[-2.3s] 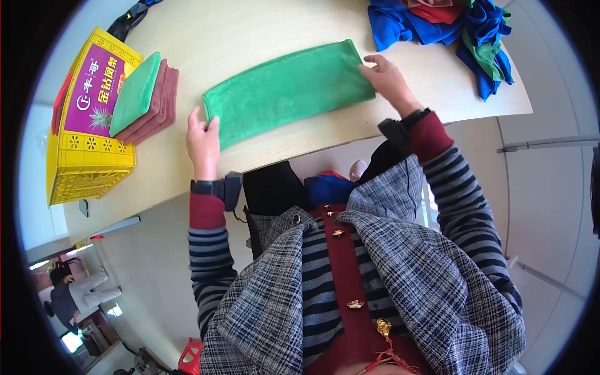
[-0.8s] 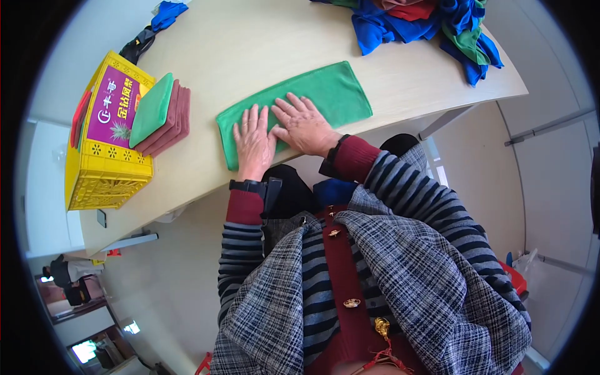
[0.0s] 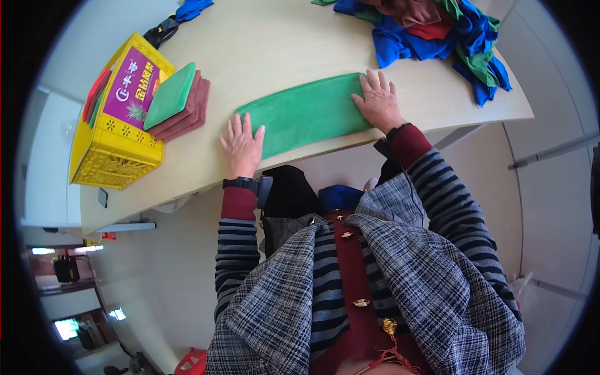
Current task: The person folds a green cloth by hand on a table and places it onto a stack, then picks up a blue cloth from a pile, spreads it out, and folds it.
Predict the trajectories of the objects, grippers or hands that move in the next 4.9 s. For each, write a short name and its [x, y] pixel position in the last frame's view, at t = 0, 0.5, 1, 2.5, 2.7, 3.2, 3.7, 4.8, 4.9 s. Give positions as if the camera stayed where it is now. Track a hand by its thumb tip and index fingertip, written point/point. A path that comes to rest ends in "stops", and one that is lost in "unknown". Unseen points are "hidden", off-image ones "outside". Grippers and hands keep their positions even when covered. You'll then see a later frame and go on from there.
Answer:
green cloth: [305, 114] [305, 114] [305, 114] [305, 114] [305, 114] [305, 114] [306, 115] [343, 100] [343, 101]
left hand: [261, 129]/[245, 114] [278, 121]/[262, 104] [262, 122]/[246, 107] [283, 121]/[273, 108] [284, 124]/[271, 106] [254, 128]/[235, 128] [248, 128]/[247, 126] [339, 86]/[331, 88] [341, 88]/[331, 90]
right hand: [355, 94]/[363, 74] [316, 111]/[318, 89] [338, 99]/[343, 79] [318, 99]/[322, 80] [308, 115]/[311, 92] [352, 95]/[358, 76] [298, 114]/[302, 90] [311, 169]/[308, 141] [312, 170]/[308, 142]

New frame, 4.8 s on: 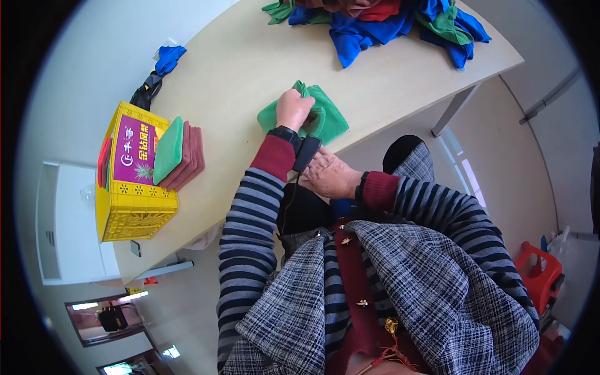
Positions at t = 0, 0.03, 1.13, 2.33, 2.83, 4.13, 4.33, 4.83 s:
green cloth: [311, 114] [312, 115] [304, 120] [296, 127] stops
left hand: [311, 100]/[305, 103] [314, 100]/[306, 105] [296, 139]/[287, 120] [310, 130]/[289, 115] [290, 145]/[275, 127] [303, 162]/[283, 137] [297, 157]/[282, 137] [289, 132]/[279, 116]
right hand: [303, 186]/[294, 161] [304, 186]/[295, 162] [311, 189]/[297, 176] unknown

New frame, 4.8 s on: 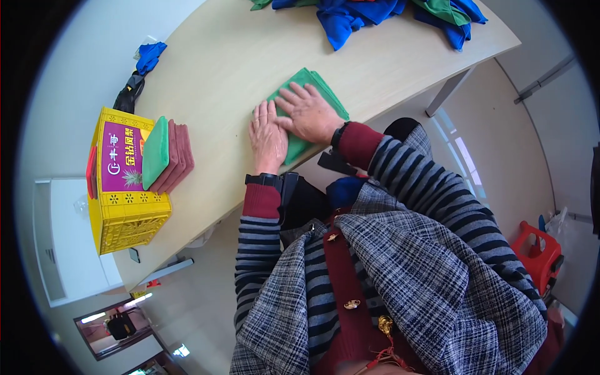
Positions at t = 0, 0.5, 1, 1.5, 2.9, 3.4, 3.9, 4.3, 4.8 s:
green cloth: [302, 112] [302, 112] [302, 112] [302, 112] [283, 119] [287, 117] [275, 160] [217, 195] [140, 148]
left hand: [283, 119]/[271, 102] [289, 126]/[272, 109] [287, 137]/[271, 119] [283, 130]/[269, 114] [309, 159]/[290, 134] [299, 147]/[280, 128] [271, 182]/[280, 171] [208, 193]/[211, 181] [131, 158]/[135, 152]
right hand: [280, 119]/[279, 95] [303, 97]/[303, 75] [293, 125]/[286, 104] [310, 95]/[306, 74] [286, 113]/[277, 93] [279, 114]/[274, 92] [270, 151]/[264, 127] [290, 126]/[286, 105] [304, 123]/[299, 104]

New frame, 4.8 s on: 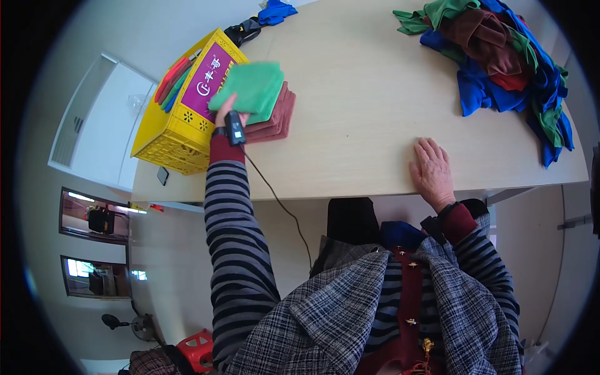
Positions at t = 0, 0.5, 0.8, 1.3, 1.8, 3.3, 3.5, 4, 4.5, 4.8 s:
blue cloth: [517, 25] [517, 25] [517, 25] [517, 25] [538, 34] [493, 83] [442, 144] [429, 149] [406, 129] [387, 115]
left hand: [231, 90]/[236, 87] [239, 107]/[249, 109] [305, 143]/[308, 149] [346, 165]/[345, 165] [351, 167]/[349, 166] [351, 169]/[349, 168] [359, 166]/[356, 162] [379, 160]/[369, 157] [272, 110]/[281, 115] [218, 78]/[224, 72]
right hand: [416, 163]/[421, 144] [419, 165]/[423, 146] [425, 161]/[426, 152] [551, 71]/[553, 66] [552, 65]/[552, 64] [434, 82]/[430, 76] [385, 134]/[386, 135] [381, 159]/[376, 159] [481, 73]/[473, 68] [545, 57]/[538, 54]

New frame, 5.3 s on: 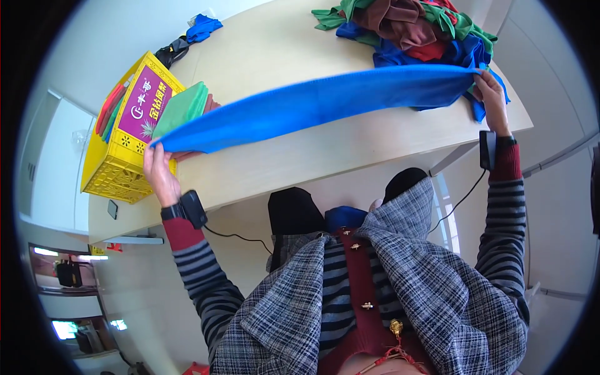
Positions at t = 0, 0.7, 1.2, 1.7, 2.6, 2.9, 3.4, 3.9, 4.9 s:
blue cloth: [317, 101] [319, 125] [316, 108] [311, 132] [334, 154] [333, 154] [334, 152] [339, 138] [334, 140]
left hand: [158, 144]/[159, 137] [144, 169]/[146, 161] [124, 145]/[128, 134] [139, 137]/[146, 130] [296, 112]/[295, 126] [327, 123]/[321, 128] [330, 134]/[325, 133] [308, 109]/[309, 109] [299, 89]/[303, 84]
right hand: [478, 74]/[471, 71] [488, 80]/[478, 74] [494, 61]/[485, 55] [466, 55]/[457, 52] [352, 100]/[352, 107] [337, 120]/[343, 124] [332, 132]/[340, 135] [353, 130]/[356, 145] [389, 125]/[392, 132]

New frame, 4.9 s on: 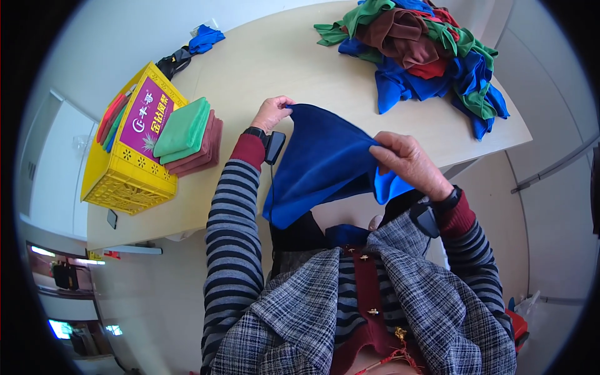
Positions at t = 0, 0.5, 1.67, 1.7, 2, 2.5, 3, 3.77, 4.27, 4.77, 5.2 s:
blue cloth: [323, 161] [335, 134] [277, 162] [276, 164] [292, 152] [320, 153] [320, 160] [317, 166] stops
left hand: [291, 111]/[295, 106] [242, 89]/[238, 84] [137, 111]/[143, 111] [136, 109]/[142, 109] [219, 28]/[217, 34] [274, 154]/[275, 150] [272, 213]/[270, 207] [276, 227]/[276, 223] [272, 223]/[274, 225] [275, 223]/[277, 226] [268, 222]/[268, 225]
right hand: [371, 150]/[374, 155] [463, 79]/[456, 59] [364, 162]/[353, 155] [359, 174]/[347, 168] [378, 167]/[364, 169] [386, 171]/[383, 172] [392, 171]/[389, 159] [396, 173]/[388, 170] [396, 172]/[388, 169] unknown

